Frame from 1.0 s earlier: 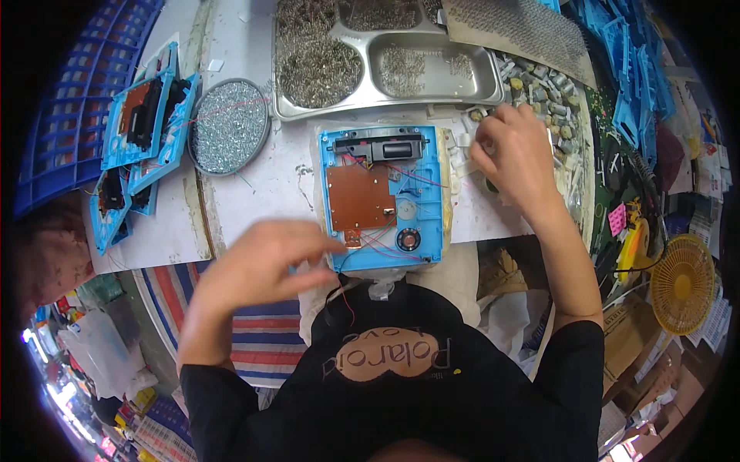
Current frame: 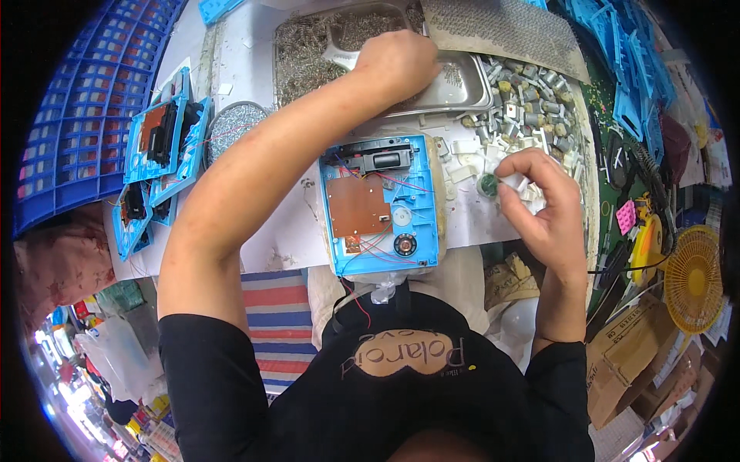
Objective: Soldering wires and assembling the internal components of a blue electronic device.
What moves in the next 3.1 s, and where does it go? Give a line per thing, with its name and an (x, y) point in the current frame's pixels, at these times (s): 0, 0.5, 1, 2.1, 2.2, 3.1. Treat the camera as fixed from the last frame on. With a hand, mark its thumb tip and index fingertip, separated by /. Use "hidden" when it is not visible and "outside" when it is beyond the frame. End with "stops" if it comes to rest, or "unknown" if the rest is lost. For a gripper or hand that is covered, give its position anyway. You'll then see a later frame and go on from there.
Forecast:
white plastic latch piece: (526, 189) (499, 237) (439, 260) (462, 255) (466, 250) (491, 244)
small metal spring: hidden hidden (413, 257) (430, 255) (433, 252) hidden
left hand: (434, 68)/(419, 62) (387, 237)/(398, 217) (402, 260)/(420, 260) (403, 215)/(404, 205) (395, 193)/(391, 179) (402, 227)/(407, 215)
right hand: (505, 190)/(504, 172) (491, 257)/(503, 223) (452, 271)/(442, 253) (460, 270)/(461, 244) (463, 269)/(465, 241) (487, 261)/(491, 234)

